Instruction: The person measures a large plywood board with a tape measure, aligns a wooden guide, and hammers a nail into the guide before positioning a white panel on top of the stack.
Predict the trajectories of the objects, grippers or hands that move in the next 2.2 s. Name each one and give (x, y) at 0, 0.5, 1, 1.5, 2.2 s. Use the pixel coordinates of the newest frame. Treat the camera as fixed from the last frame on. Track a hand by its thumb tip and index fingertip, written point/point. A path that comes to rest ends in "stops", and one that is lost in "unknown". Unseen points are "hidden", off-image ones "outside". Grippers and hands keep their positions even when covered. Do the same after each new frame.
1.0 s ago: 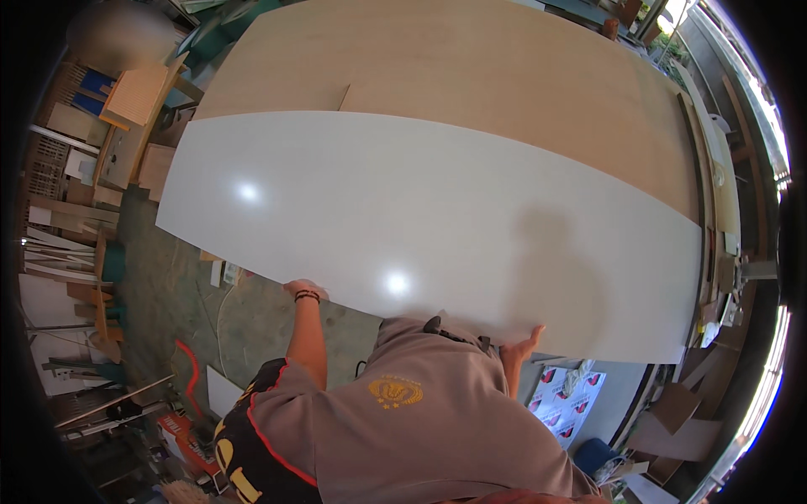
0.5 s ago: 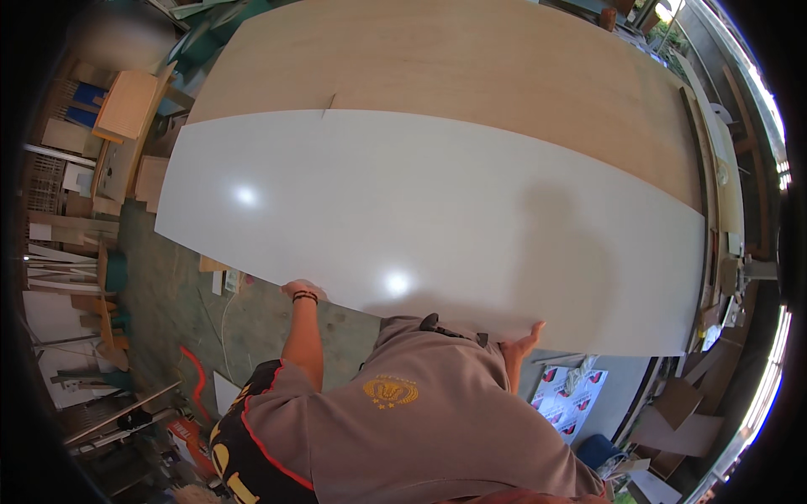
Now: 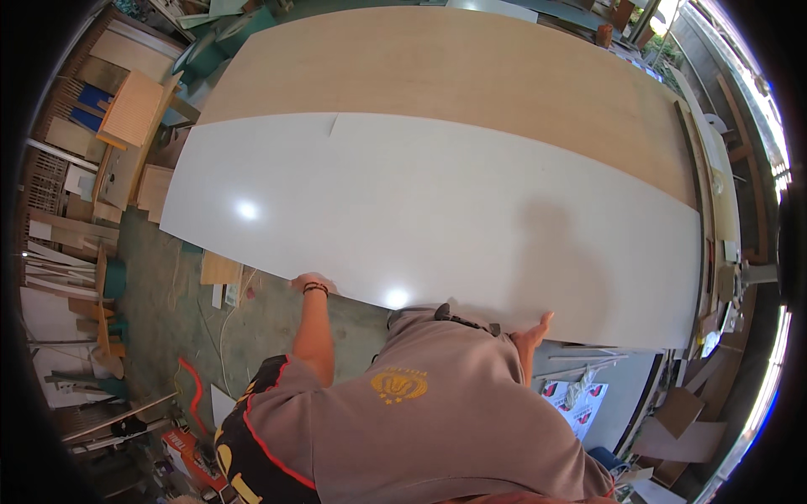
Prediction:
large white glossy panel: (422, 209) (486, 235) (458, 230) (387, 217) (431, 210)
left hand: (290, 277)/(304, 273) (332, 261)/(316, 255) (373, 312)/(374, 277) (373, 311)/(376, 274) (373, 302)/(377, 266)
right hand: (548, 314)/(538, 309) (543, 305)/(543, 315) (537, 305)/(564, 326) (560, 305)/(579, 327) (562, 298)/(581, 319)

